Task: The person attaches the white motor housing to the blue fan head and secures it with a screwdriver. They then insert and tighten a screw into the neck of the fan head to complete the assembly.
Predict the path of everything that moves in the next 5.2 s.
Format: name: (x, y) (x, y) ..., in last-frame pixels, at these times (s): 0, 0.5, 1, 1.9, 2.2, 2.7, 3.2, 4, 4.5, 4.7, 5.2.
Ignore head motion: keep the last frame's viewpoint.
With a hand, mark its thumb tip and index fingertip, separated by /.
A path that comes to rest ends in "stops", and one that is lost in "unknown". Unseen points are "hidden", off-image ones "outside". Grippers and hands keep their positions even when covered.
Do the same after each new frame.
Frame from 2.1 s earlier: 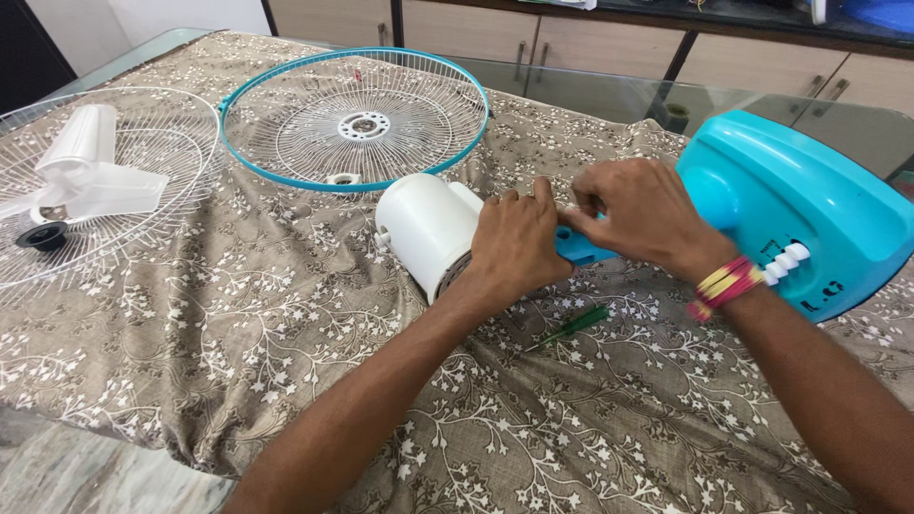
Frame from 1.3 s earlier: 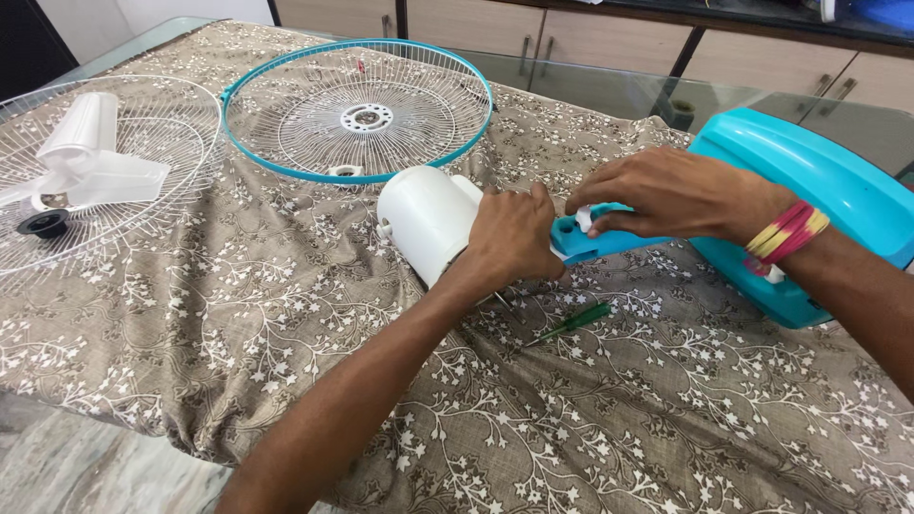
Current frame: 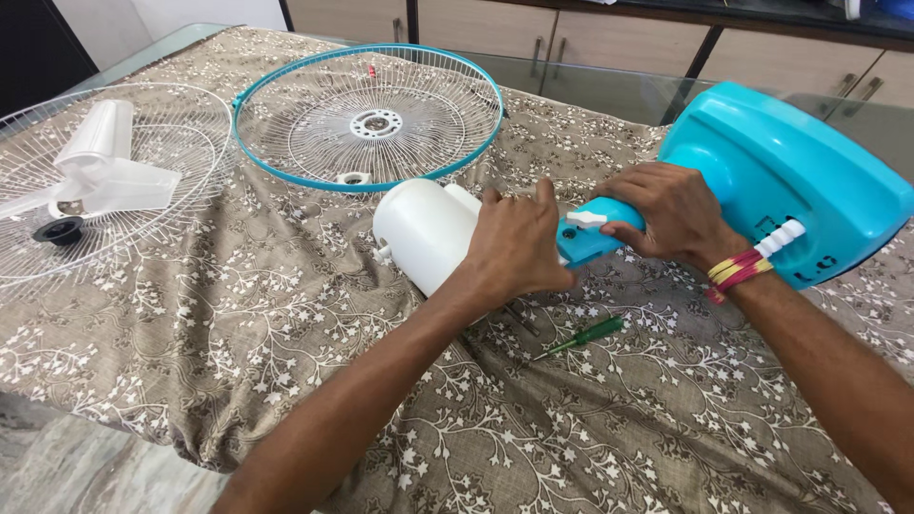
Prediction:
blue fan base with neck: (771, 186) (770, 197) (770, 197) (770, 197) (770, 197) (770, 197) (770, 197) (770, 197) (769, 200) (753, 187) (771, 225)
white wing knob screw: (586, 220) (582, 220) (582, 228) (583, 224) (585, 216) (584, 217) (579, 226) (572, 234) stops
left hand: (566, 280)/(536, 205) (559, 277)/(531, 206) (560, 277)/(532, 206) (558, 275)/(534, 208) (557, 276)/(532, 206) (555, 276)/(529, 208) (557, 274)/(533, 205) (551, 270)/(529, 205) (558, 295)/(541, 217) (558, 299)/(544, 203) (562, 302)/(539, 242)
right hand: (593, 232)/(598, 191) (604, 228)/(571, 220) (577, 200)/(601, 202) (581, 221)/(554, 225) (575, 219)/(606, 207) (576, 241)/(606, 223) (580, 214)/(566, 197) (613, 283)/(574, 180) (639, 265)/(590, 205) (630, 271)/(584, 212) (621, 279)/(592, 230)

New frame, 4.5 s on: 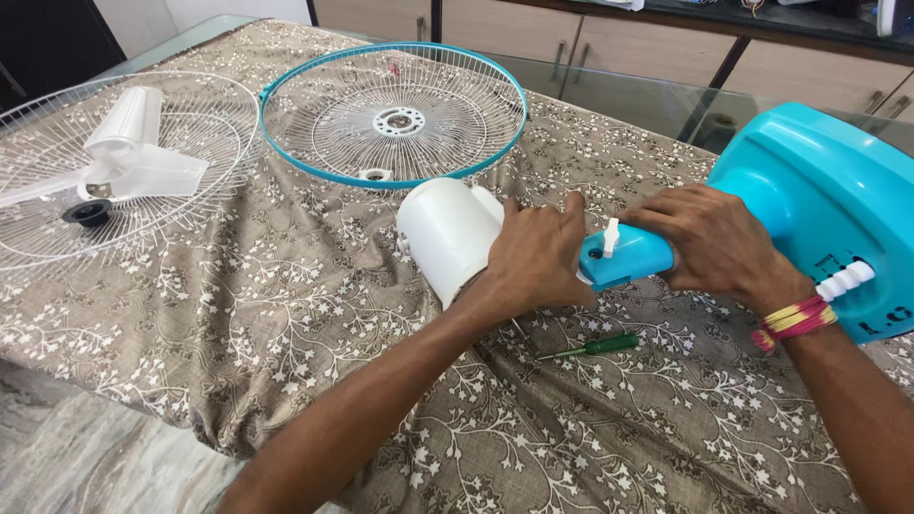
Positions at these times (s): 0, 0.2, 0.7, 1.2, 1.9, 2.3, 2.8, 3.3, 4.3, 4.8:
blue fan base with neck: (814, 217) (797, 203) (813, 244) (828, 261) (838, 266) stops
white wing knob screw: (610, 237) (610, 237) (610, 237) (610, 237) (618, 254) (620, 260) stops
left hand: (583, 302)/(569, 223) (583, 306)/(573, 209) (587, 310)/(565, 248) (600, 319)/(571, 254) (595, 309)/(574, 249) (589, 295)/(563, 228) (583, 268)/(555, 229) (563, 255)/(557, 227) stops
right hand: (666, 276)/(619, 213) (657, 282)/(612, 219) (647, 290)/(621, 238) (643, 304)/(615, 234) (642, 232)/(636, 235) (629, 263)/(589, 243) (598, 266)/(607, 223) (614, 280)/(592, 241) (620, 271)/(591, 239) (598, 266)/(615, 246)

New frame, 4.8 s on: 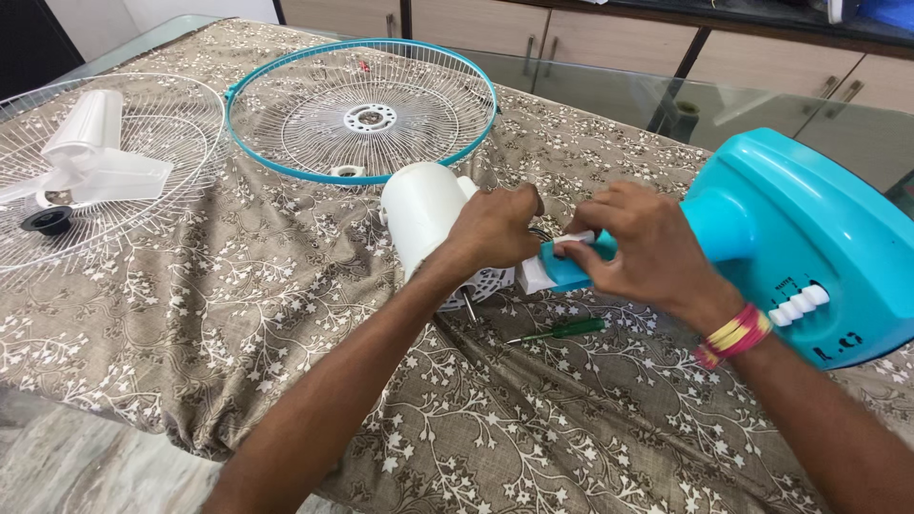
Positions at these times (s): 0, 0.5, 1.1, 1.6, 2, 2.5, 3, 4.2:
right hand: (562, 253)/(576, 233) (569, 275)/(554, 231) (569, 262)/(577, 227) (550, 256)/(600, 244) (581, 273)/(558, 233) (554, 243)/(561, 226) (570, 287)/(555, 239) (551, 246)/(606, 254)

